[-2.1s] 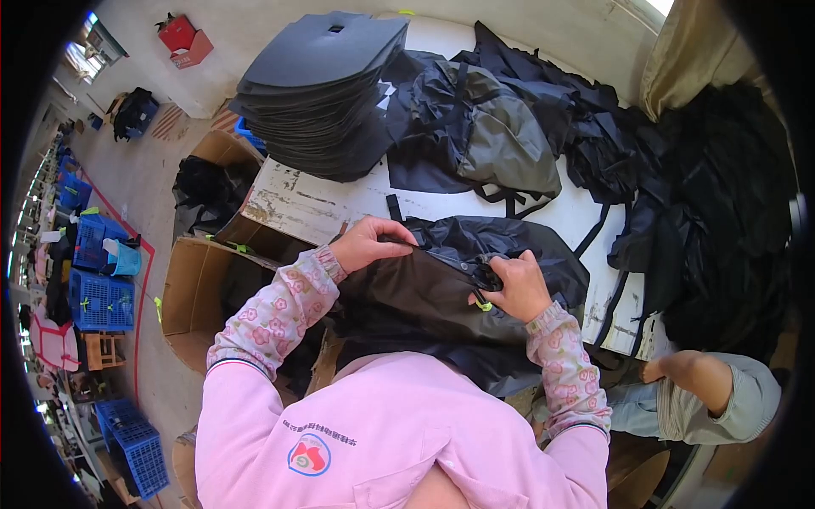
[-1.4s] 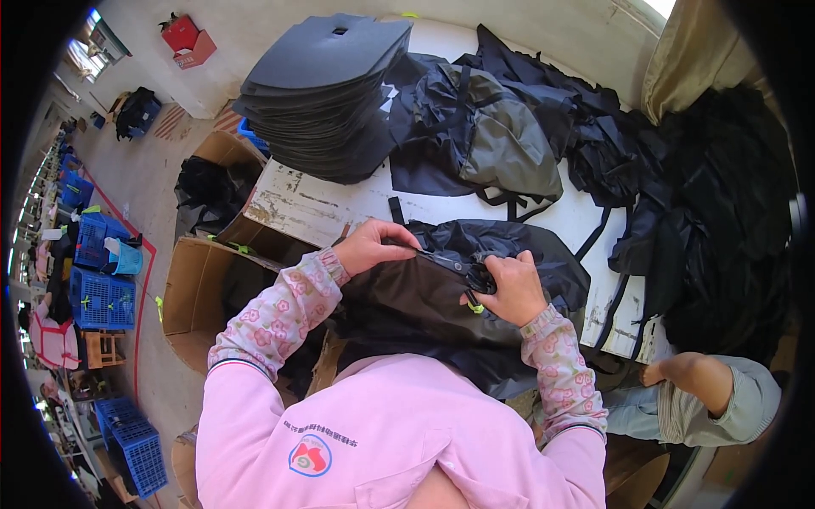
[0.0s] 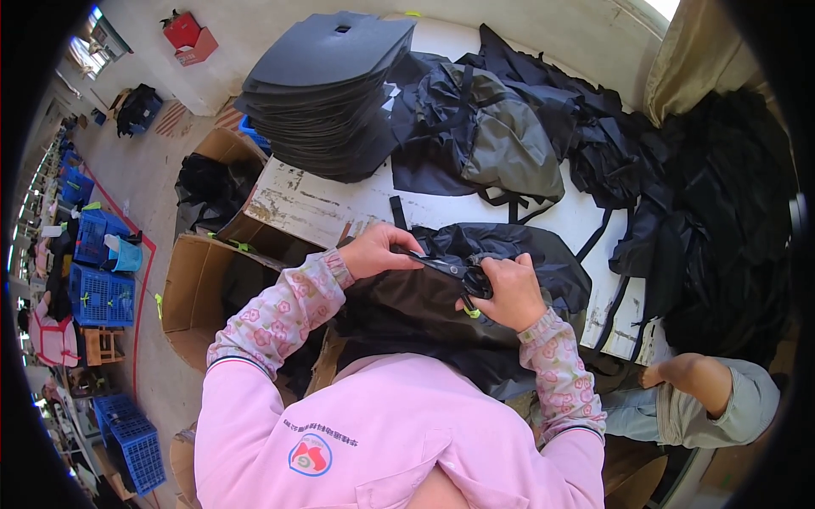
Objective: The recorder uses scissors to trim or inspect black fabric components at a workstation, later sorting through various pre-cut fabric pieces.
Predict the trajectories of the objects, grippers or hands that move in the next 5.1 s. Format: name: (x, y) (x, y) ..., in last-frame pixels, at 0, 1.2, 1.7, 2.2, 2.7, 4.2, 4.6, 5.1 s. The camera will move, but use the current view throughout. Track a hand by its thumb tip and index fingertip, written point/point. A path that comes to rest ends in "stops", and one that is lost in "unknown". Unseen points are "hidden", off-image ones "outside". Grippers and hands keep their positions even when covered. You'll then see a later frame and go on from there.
black-handled scissors with a neon tag: (456, 271) (456, 276) (457, 280) (479, 294) (467, 284) (507, 342) (526, 337) (522, 326)
olive and black sewn fabric piece: (452, 298) (453, 301) (453, 302) (451, 301) (451, 302) (466, 261) stops
left hand: (419, 266)/(421, 260) (431, 280)/(431, 275) (433, 285)/(432, 277) (420, 290)/(438, 265) (420, 284)/(440, 251) (446, 312)/(456, 306) (454, 298)/(462, 292) (454, 281)/(455, 272)
right hand: (465, 301)/(491, 280) (470, 308)/(494, 287) (466, 313)/(494, 291) (479, 308)/(491, 300) (470, 314)/(498, 293) (494, 356)/(510, 346) (503, 338)/(521, 326) (501, 333)/(519, 326)

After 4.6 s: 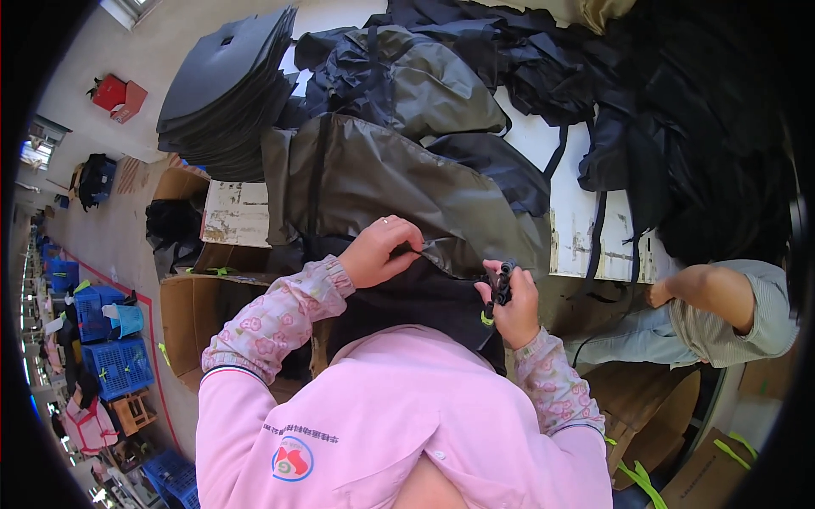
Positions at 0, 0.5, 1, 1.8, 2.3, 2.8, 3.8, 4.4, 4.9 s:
black-handled scissors with a neon tag: (502, 282) (493, 272) (525, 258) (521, 271) (521, 269) (385, 234) (434, 229) (446, 226) (513, 195)
olive and black sewn fabric piece: (420, 223) (413, 223) (403, 219) (381, 222) (375, 225) (381, 210) (392, 237) (383, 236) (167, 249)
left hand: (412, 260)/(417, 252) (404, 243)/(403, 233) (295, 228)/(280, 224) (279, 263)/(292, 243) (272, 248)/(288, 228) (302, 236)/(311, 207) (369, 245)/(377, 228) (353, 250)/(360, 238) (37, 256)/(37, 257)
right hand: (478, 289)/(493, 271) (473, 284)/(489, 272) (512, 269)/(525, 260) (513, 281)/(522, 271) (503, 280)/(514, 270) (376, 245)/(377, 232) (448, 247)/(470, 217) (455, 252)/(480, 230) (497, 219)/(517, 209)

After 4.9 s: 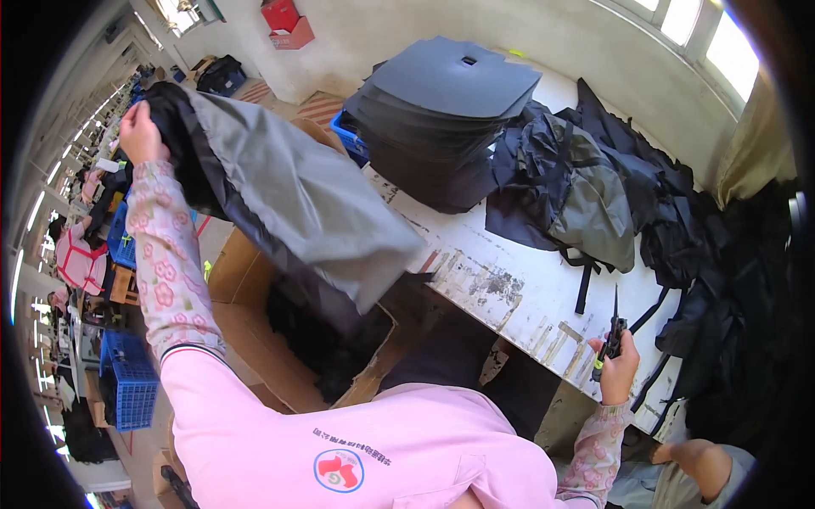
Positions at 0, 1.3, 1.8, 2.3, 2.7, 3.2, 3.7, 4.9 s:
black-handled scissors with a neon tag: (614, 331) (641, 248) (683, 332) (676, 401) (606, 374) (605, 379) (605, 363) (555, 323)
olive and black sewn fabric piece: (576, 191) (573, 207) (567, 337) (580, 345) (543, 345) (544, 345) (528, 339) (517, 339)
left hand: (146, 104)/(145, 105) (545, 185)/(543, 175) (490, 319)/(489, 310) (525, 265)/(523, 257) (446, 355)/(453, 337) (473, 350)/(479, 343) (463, 260)/(462, 254) (507, 307)/(511, 301)
right hand: (593, 343)/(610, 343) (632, 253)/(642, 253) (658, 332)/(671, 326) (655, 397)/(669, 396) (598, 389)/(611, 378) (595, 390)/(608, 378) (586, 379)/(599, 372) (553, 353)/(583, 328)

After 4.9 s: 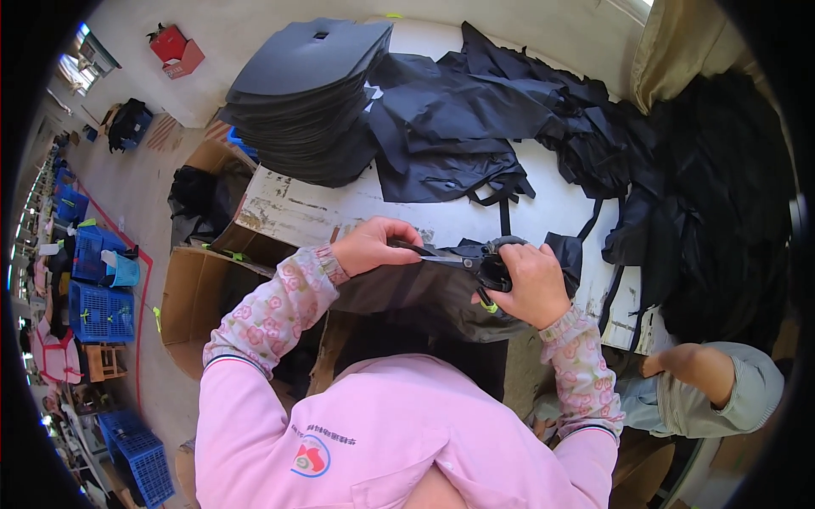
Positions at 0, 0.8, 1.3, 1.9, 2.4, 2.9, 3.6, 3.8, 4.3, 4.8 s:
black-handled scissors with a neon tag: (474, 263) (537, 269) (553, 281) (543, 295) (533, 299) stops
olive and black sewn fabric piece: (439, 290) (445, 285) (443, 276) (461, 292) (465, 299) stops
left hand: (417, 260)/(421, 253) (402, 246)/(412, 240) (379, 194)/(385, 189) (477, 284)/(476, 268) (473, 289)/(474, 280) (475, 292)/(474, 279) (476, 289)/(474, 278) (476, 290)/(477, 275) (477, 291)/(479, 273) (478, 291)/(481, 269)
right hand: (481, 295)/(506, 261) (524, 296)/(542, 278) (534, 306)/(547, 298) (528, 316)/(542, 306) (534, 326)/(559, 302) (545, 321)/(561, 298) (536, 326)/(558, 304) stops

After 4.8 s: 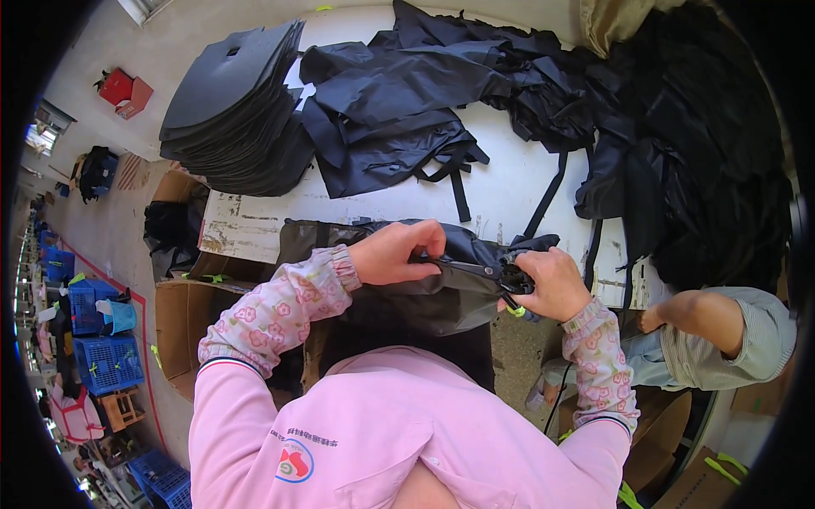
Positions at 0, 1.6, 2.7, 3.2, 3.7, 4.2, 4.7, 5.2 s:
black-handled scissors with a neon tag: (493, 272) (513, 265) (485, 251) (475, 249) (476, 250) (465, 250) (466, 250) (455, 250)
olive and black sewn fabric piece: (420, 288) (411, 276) (406, 276) (405, 276) stops
left hand: (435, 275)/(435, 251) (372, 260)/(375, 250) (373, 258)/(380, 248) unknown
right hand: (503, 304)/(529, 276) (506, 286)/(523, 269) (500, 283)/(523, 254) (492, 284)/(511, 247) (493, 283)/(512, 251) (483, 283)/(500, 245) (486, 278)/(504, 250) (474, 281)/(486, 241)

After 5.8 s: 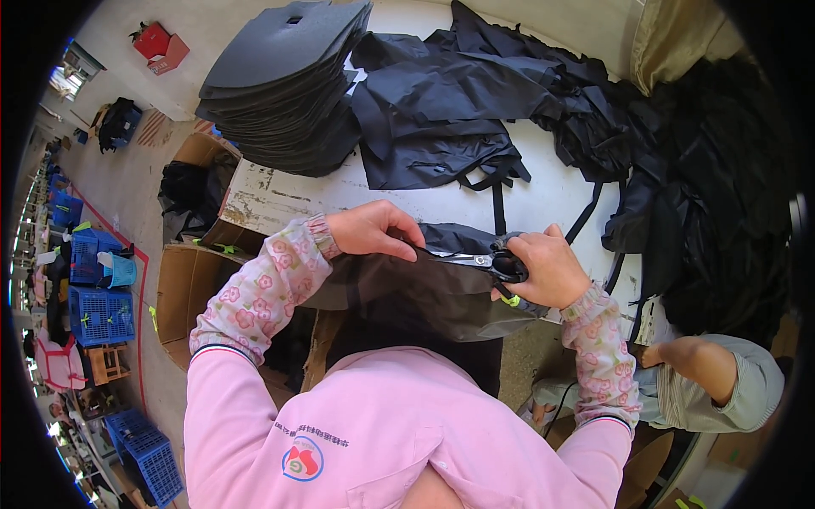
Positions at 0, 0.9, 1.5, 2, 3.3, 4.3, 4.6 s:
black-handled scissors with a neon tag: (485, 261) (480, 259) (481, 262) (471, 260) (466, 256) stops
left hand: (415, 260)/(420, 252) (415, 260)/(420, 253) (397, 270)/(403, 255) (400, 267)/(409, 256) (402, 265)/(412, 255) (396, 271)/(409, 250) (384, 273)/(395, 252)
right hand: (496, 294)/(520, 262) (492, 289)/(518, 262) (497, 286)/(515, 263) (484, 290)/(508, 258) (480, 285)/(504, 255) stops

